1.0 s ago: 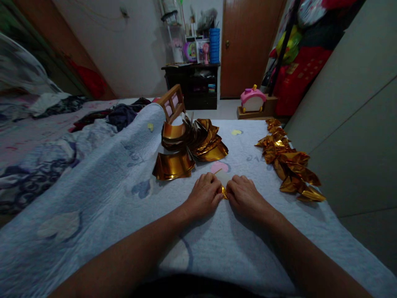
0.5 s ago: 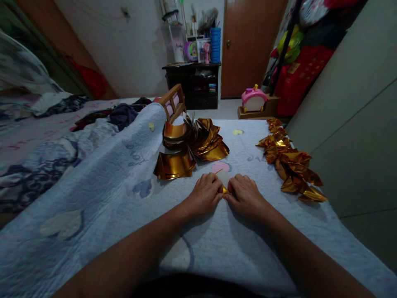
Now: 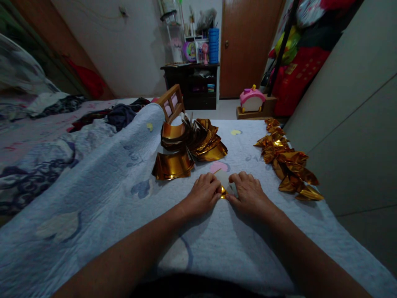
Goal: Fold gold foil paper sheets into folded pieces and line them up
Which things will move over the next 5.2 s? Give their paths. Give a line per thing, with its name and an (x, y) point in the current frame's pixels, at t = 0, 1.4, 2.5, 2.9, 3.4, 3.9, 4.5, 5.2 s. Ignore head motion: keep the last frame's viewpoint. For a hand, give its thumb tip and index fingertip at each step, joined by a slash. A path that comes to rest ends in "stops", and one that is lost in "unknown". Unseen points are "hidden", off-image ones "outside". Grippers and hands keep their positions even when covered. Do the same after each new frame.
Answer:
gold foil paper sheet with white backing: (223, 187) (226, 174) (224, 198) stops
left hand: (220, 194)/(220, 194) (226, 187)/(222, 173) (220, 189)/(226, 186) (220, 192)/(226, 189) (224, 193)/(226, 189) (224, 194)/(227, 188) (222, 195)/(227, 190) (221, 196)/(226, 188)
right hand: (228, 193)/(229, 184) (223, 184)/(225, 167) (230, 183)/(231, 186) (233, 185)/(232, 187) (233, 187)/(228, 189) (232, 190)/(227, 192) (232, 191)/(224, 194) (237, 189)/(227, 193)

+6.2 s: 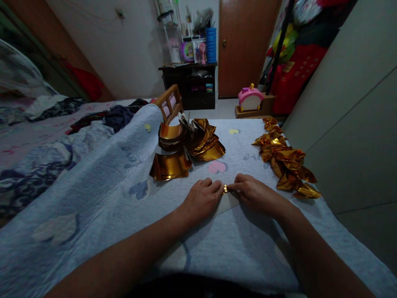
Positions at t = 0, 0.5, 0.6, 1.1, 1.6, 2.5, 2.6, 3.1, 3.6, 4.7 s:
gold foil paper sheet with white backing: (226, 197) (227, 196) (226, 196) (225, 195) (224, 195) (222, 196) (221, 196) (218, 199) (219, 197) (217, 190)
left hand: (221, 196)/(224, 190) (220, 196)/(224, 189) (220, 196)/(224, 189) (221, 195)/(224, 189) (221, 195)/(223, 190) (218, 191)/(225, 180) (217, 193)/(225, 179) (221, 191)/(223, 182) (221, 188)/(226, 182) (217, 187)/(225, 183)
right hand: (239, 192)/(227, 195) (243, 195)/(234, 199) (243, 194)/(235, 200) (231, 181)/(230, 178) (229, 183)/(226, 174) (229, 188)/(229, 187) (230, 188)/(228, 188) (227, 186)/(226, 184) (229, 182)/(229, 180) (217, 201)/(216, 205)

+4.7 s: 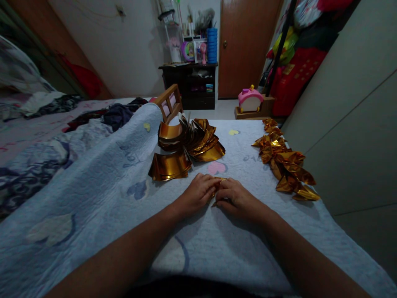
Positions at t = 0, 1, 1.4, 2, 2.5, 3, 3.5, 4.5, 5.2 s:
left hand: (216, 188)/(224, 184) (213, 195)/(220, 192) (214, 197)/(219, 193) (215, 200)/(220, 192) (215, 202)/(221, 191) (216, 197)/(221, 191) (215, 197)/(218, 190) (216, 202)/(220, 189) (213, 202)/(220, 188)
right hand: (216, 202)/(215, 206) (219, 194)/(219, 199) (218, 194)/(219, 199) (219, 193)/(218, 198) (219, 193)/(219, 197) (219, 193)/(218, 196) (219, 193)/(219, 197) (216, 195)/(215, 188) (230, 193)/(226, 185)

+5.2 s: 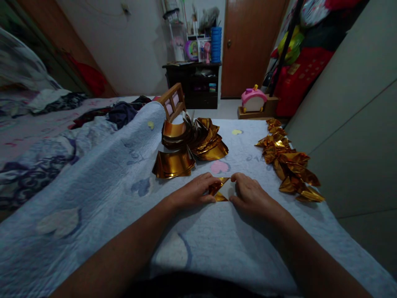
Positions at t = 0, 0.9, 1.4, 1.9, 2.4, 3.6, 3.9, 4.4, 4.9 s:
gold foil paper sheet with white backing: (220, 190) (222, 191) (222, 192) (227, 175) (216, 179) (216, 191) (216, 190) (218, 185) (219, 182)
left hand: (215, 200)/(223, 187) (219, 203)/(216, 191) (219, 202)/(218, 186) (220, 188)/(219, 170) (217, 175)/(213, 169) (203, 194)/(221, 186) (206, 194)/(223, 186) (216, 204)/(218, 193) (221, 196)/(219, 198)
right hand: (232, 192)/(229, 184) (230, 179)/(229, 184) (231, 184)/(232, 186) (234, 174)/(237, 173) (232, 181)/(230, 181) (221, 207)/(221, 201) (220, 203)/(219, 201) (226, 196)/(223, 199) (224, 199)/(222, 199)

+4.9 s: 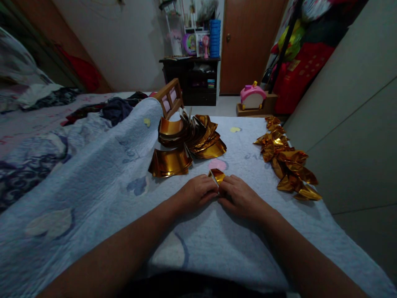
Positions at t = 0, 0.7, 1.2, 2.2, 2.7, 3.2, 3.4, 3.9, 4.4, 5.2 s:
left hand: (219, 195)/(217, 197) (218, 195)/(216, 186) (217, 190)/(217, 192) (216, 189)/(215, 191) (214, 189)/(216, 189) (211, 188)/(216, 185) (210, 188)/(216, 185) (208, 189)/(216, 187) (204, 185)/(212, 180) (208, 183)/(210, 183)
right hand: (221, 198)/(220, 198) (223, 194)/(222, 193) (227, 191)/(223, 191) (219, 190)/(220, 189) (220, 190)/(220, 189) (216, 188)/(216, 183) (217, 189)/(214, 175) (222, 191)/(217, 173) (225, 194)/(223, 192) (229, 188)/(226, 190)

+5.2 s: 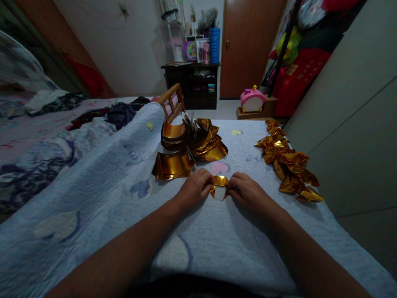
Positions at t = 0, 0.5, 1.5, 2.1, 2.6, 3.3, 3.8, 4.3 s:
right hand: (231, 190)/(228, 192) (231, 192)/(224, 195) (230, 189)/(225, 191) (230, 190)/(227, 191) (229, 186)/(227, 189) (228, 181)/(230, 185) (228, 181)/(230, 185) (230, 181)/(230, 180)

